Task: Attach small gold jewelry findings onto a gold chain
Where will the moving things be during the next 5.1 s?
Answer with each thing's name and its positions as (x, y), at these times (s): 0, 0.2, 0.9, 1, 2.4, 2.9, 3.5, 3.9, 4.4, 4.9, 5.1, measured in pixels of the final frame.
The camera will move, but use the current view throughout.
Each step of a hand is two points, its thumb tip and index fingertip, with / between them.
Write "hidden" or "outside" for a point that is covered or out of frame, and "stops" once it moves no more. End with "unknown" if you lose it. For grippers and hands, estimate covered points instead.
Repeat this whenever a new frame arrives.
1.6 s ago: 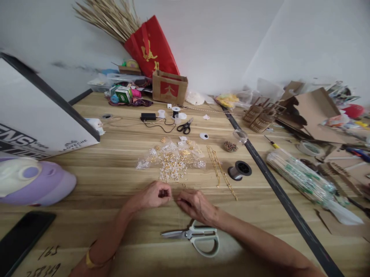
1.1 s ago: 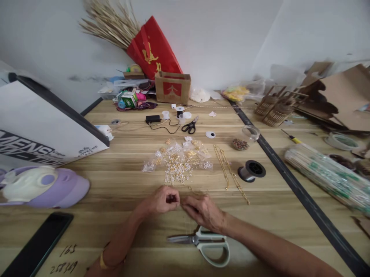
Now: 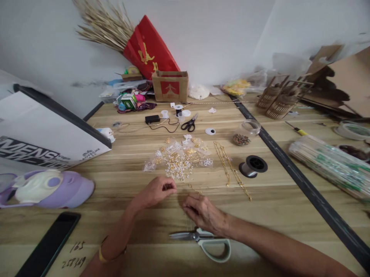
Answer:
left hand: (175, 191)/(174, 194) (178, 180)/(180, 183) (174, 171)/(178, 172) (173, 171)/(177, 171) (177, 172)/(180, 173) (178, 170)/(180, 173) (175, 170)/(176, 173) (175, 170)/(177, 172) (175, 168)/(175, 169) stops
right hand: (186, 208)/(185, 213) (185, 209)/(184, 215) (186, 209)/(185, 214) (186, 209)/(185, 214) (184, 212)/(184, 214) (183, 218)/(184, 219) (191, 189)/(194, 192) (191, 185)/(195, 188) stops

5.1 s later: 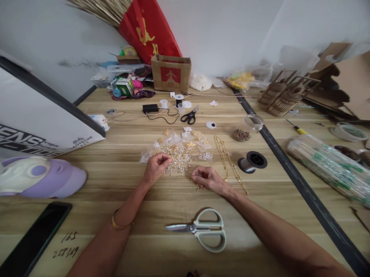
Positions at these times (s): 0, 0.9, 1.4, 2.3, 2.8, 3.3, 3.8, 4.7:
left hand: (172, 160)/(171, 161) (169, 160)/(170, 161) (145, 148)/(145, 149) (173, 166)/(174, 169) (175, 166)/(175, 170) (175, 164)/(174, 165) stops

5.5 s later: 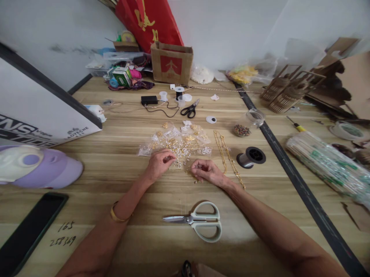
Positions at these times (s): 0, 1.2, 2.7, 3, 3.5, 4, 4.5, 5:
short gold chain on thin thread: (193, 176) (192, 175) (183, 173) stops
left hand: (176, 159)/(176, 160) (177, 168)/(177, 171) (174, 169)/(172, 172) (174, 169)/(173, 172) (174, 166)/(173, 170) (166, 155)/(168, 157) (172, 166)/(172, 169) (175, 168)/(173, 172)
right hand: (192, 171)/(194, 173) (193, 171)/(194, 173) (188, 189)/(189, 193) (188, 190)/(186, 191) (187, 191)/(186, 191) (187, 189)/(186, 190) (188, 189)/(188, 191) (187, 189)/(189, 191)

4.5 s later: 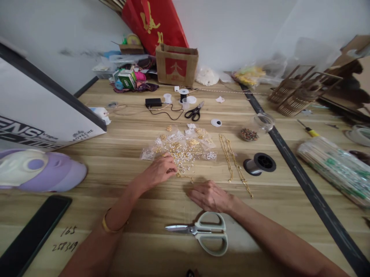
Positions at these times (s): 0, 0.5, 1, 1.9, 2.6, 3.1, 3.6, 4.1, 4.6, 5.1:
short gold chain on thin thread: (187, 178) (187, 178) (185, 178) (186, 178) (187, 178) (186, 179) (182, 181) stops
left hand: (176, 172)/(175, 175) (178, 174)/(177, 177) (174, 171)/(172, 175) (178, 174)/(178, 174) (179, 176)/(179, 176) (172, 178)/(175, 179) (169, 181)/(174, 179) (163, 178)/(167, 175) (168, 161)/(170, 163) (172, 158)/(172, 161)

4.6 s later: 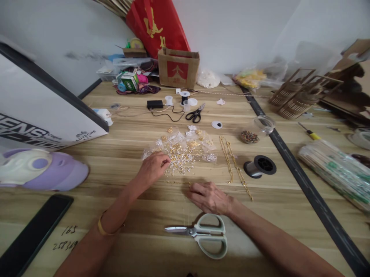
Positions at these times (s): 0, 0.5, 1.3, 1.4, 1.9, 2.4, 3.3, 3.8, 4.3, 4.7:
short gold chain on thin thread: (180, 183) (180, 183) (180, 183) (180, 183) (180, 183) (180, 183) (180, 183) (180, 183) (188, 186) (188, 186)
small gold jewelry finding: hidden hidden hidden hidden hidden (176, 159) (177, 161) (179, 169) (187, 184) (188, 184)
left hand: (168, 162)/(170, 164) (172, 159)/(173, 162) (175, 163)/(176, 166) (174, 162)/(175, 165) (176, 164)/(176, 167) (173, 161)/(174, 164) (177, 163)/(178, 161) (179, 172)/(179, 170) (187, 190)/(188, 187) (188, 187)/(189, 184)
right hand: (192, 198)/(190, 199) (192, 197)/(191, 198) (192, 197)/(189, 197) (192, 197)/(190, 197) (192, 197)/(190, 197) (192, 197)/(190, 197) (192, 197)/(190, 198) (192, 197)/(189, 198) (192, 194)/(187, 192) (192, 192)/(187, 191)

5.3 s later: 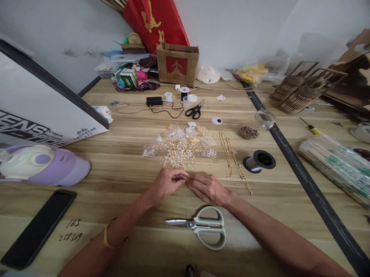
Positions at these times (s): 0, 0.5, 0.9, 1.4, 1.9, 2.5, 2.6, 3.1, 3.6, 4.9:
left hand: (185, 181)/(190, 178) (183, 180)/(184, 179) (181, 184)/(182, 184) (178, 186)/(186, 183) (184, 191)/(192, 182) (183, 188)/(185, 190) (183, 189)/(185, 191) (181, 190)/(182, 191) (182, 187)/(183, 191) (183, 183)/(187, 184)
right hand: (191, 188)/(187, 187) (191, 189)/(188, 188) (191, 191)/(186, 190) (191, 193)/(184, 192) (191, 195)/(186, 195) (190, 193)/(188, 194) (191, 193)/(187, 194) (193, 187)/(190, 187) (195, 174)/(196, 177) (191, 187)/(191, 190)

